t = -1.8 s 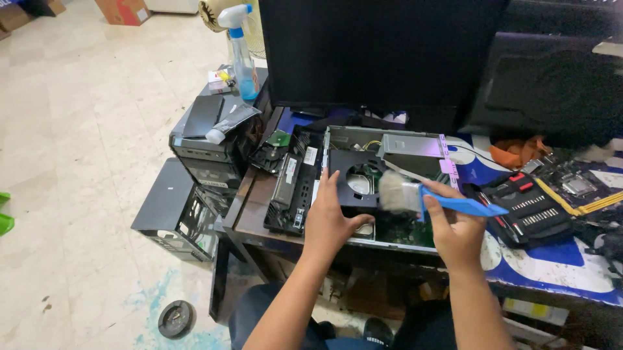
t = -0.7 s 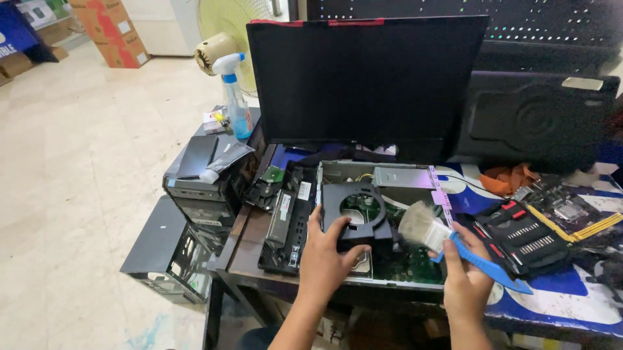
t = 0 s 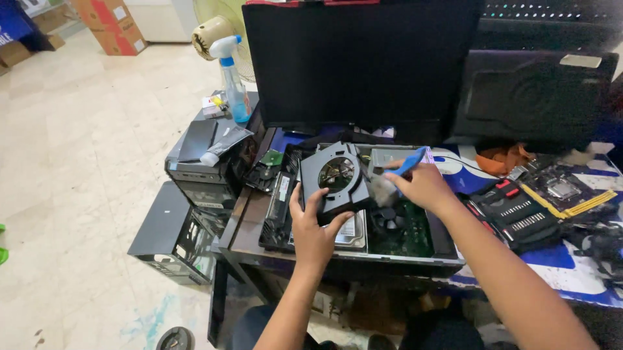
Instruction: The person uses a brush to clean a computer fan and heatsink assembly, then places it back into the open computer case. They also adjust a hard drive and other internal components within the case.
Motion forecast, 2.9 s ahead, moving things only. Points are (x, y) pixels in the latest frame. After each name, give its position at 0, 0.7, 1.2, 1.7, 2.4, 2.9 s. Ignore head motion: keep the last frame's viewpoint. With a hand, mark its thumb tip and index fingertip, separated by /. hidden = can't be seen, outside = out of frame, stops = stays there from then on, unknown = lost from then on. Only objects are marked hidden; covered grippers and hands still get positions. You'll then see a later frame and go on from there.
blue-handled cleaning brush: (400, 173) (448, 204) (428, 202) (418, 210) (427, 215) (425, 217)
black plastic fan shroud with round opening: (333, 178) (343, 186) (343, 187) (347, 191) stops
left hand: (353, 214)/(327, 190) (359, 222)/(335, 195) (360, 224)/(336, 196) (361, 226)/(339, 198) (352, 235)/(341, 207) (363, 233)/(342, 198)
right hand: (388, 174)/(386, 166) (440, 202)/(440, 188) (418, 203)/(418, 189) (407, 211)/(407, 197) (416, 217)/(418, 200) (413, 217)/(417, 200)

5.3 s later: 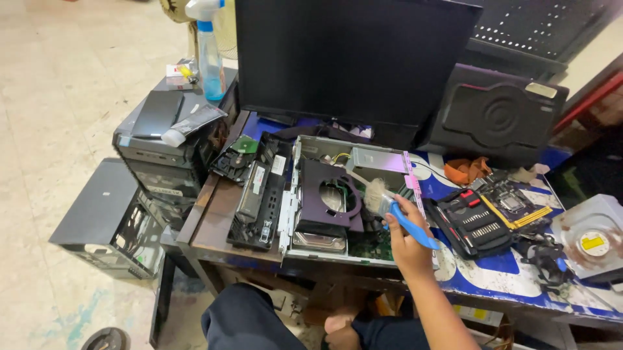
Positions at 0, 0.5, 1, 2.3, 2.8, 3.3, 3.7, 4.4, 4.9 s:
blue-handled cleaning brush: (396, 211) (388, 211) (388, 211) (388, 211) (379, 215) (380, 214) (376, 216) (376, 218) (379, 213)
right hand: (389, 212)/(397, 196) (380, 215)/(386, 197) (378, 217)/(386, 197) (381, 213)/(380, 198) (371, 219)/(371, 205) (374, 220)/(373, 202) (370, 221)/(369, 203) (370, 221)/(370, 203) (375, 221)/(376, 201)

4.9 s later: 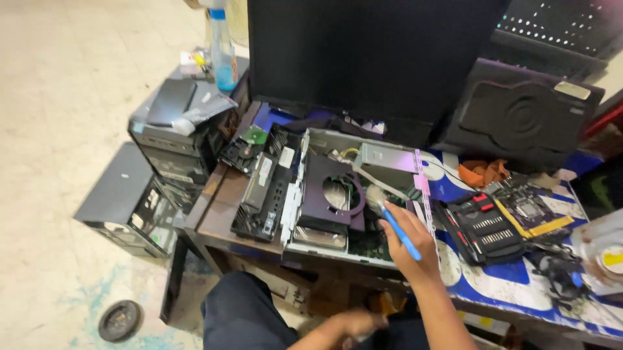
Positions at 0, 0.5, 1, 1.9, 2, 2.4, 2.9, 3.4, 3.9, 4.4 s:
blue-handled cleaning brush: (389, 218) (419, 210) (417, 209) (409, 218) (410, 216) (415, 214) (414, 217) (406, 217) (400, 218) (397, 218)
left hand: (387, 318)/(387, 324) (348, 227)/(332, 199) (356, 222)/(338, 188) (359, 230)/(341, 202) (359, 230)/(341, 203) (359, 231)/(340, 204) (355, 232)/(336, 205) (353, 234)/(336, 207) stops
right hand: (385, 226)/(386, 205) (412, 211)/(418, 194) (410, 211)/(414, 194) (400, 218)/(402, 201) (401, 217)/(403, 201) (407, 216)/(413, 200) (407, 216)/(411, 202) (400, 219)/(403, 203) (392, 223)/(397, 204) (390, 224)/(395, 203)

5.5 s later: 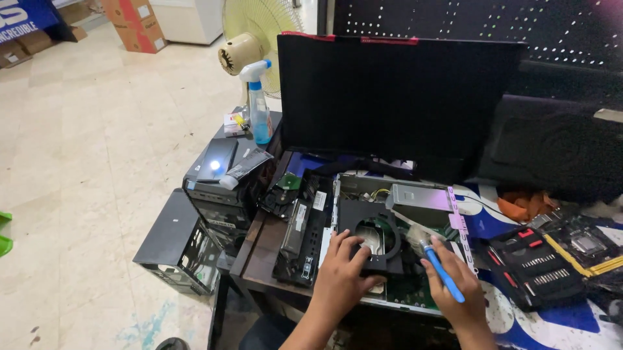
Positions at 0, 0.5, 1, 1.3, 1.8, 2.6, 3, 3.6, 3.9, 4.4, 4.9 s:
blue-handled cleaning brush: (431, 257) (435, 259) (436, 257) (448, 260) (454, 250) (416, 295) (421, 294) (465, 262) (454, 282) (449, 247) (535, 292)
right hand: (423, 263)/(434, 237) (428, 264)/(435, 242) (432, 261)/(442, 240) (440, 260)/(439, 246) (449, 257)/(449, 241) (409, 301)/(403, 290) (417, 302)/(413, 291) (461, 262)/(461, 264) (445, 282)/(443, 286) (445, 253)/(438, 250) (564, 294)/(546, 294)

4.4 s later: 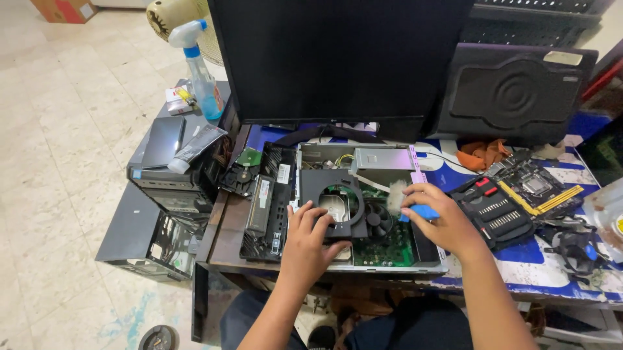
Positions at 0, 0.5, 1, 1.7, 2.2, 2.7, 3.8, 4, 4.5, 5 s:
blue-handled cleaning brush: (410, 206) (489, 238) (458, 242) (451, 248) (446, 241) hidden hidden hidden hidden hidden
black plastic fan shroud with round opening: (331, 204) (331, 200) (333, 200) (334, 200) (334, 200) (331, 201) (239, 196) (216, 204) (207, 227) (217, 228)
left hand: (348, 245)/(331, 223) (347, 242)/(330, 221) (348, 241)/(330, 220) (349, 238)/(331, 218) (350, 241)/(331, 220) (349, 242)/(332, 222) (209, 225)/(219, 221) (201, 240)/(198, 224) (202, 247)/(190, 253) (211, 247)/(220, 269)
right hand: (405, 213)/(400, 210) (513, 237)/(498, 239) (467, 240)/(459, 241) (458, 255)/(450, 239) (453, 254)/(448, 240) (393, 243)/(400, 237) (387, 247)/(397, 243) stops

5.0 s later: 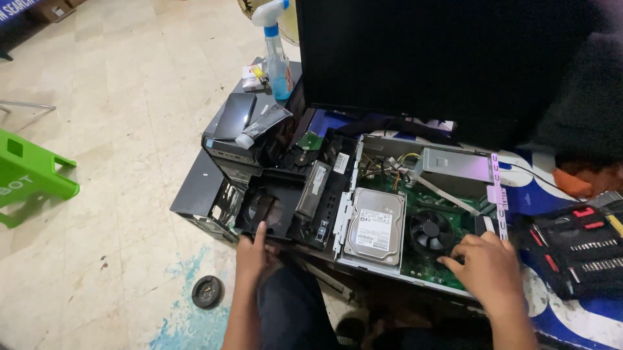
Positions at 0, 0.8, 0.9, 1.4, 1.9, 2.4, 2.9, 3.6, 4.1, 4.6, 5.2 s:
left hand: (262, 223)/(266, 245) (360, 259)/(334, 247) (404, 267)/(383, 240) (424, 261)/(439, 211) (431, 264)/(434, 210) (481, 324)/(448, 281) (476, 317)/(455, 250) (471, 325)/(452, 235) (465, 328)/(453, 246) (461, 329)/(458, 257) (460, 331)/(457, 257)
right hand: (440, 262)/(451, 257) (439, 261)/(453, 257) (443, 261)/(452, 258) (447, 262)/(454, 257) (449, 262)/(456, 257) (463, 226)/(448, 219) (459, 224)/(452, 222) (453, 221)/(448, 221) (416, 202)/(422, 208) (417, 207)/(419, 215) (416, 208)/(419, 214)

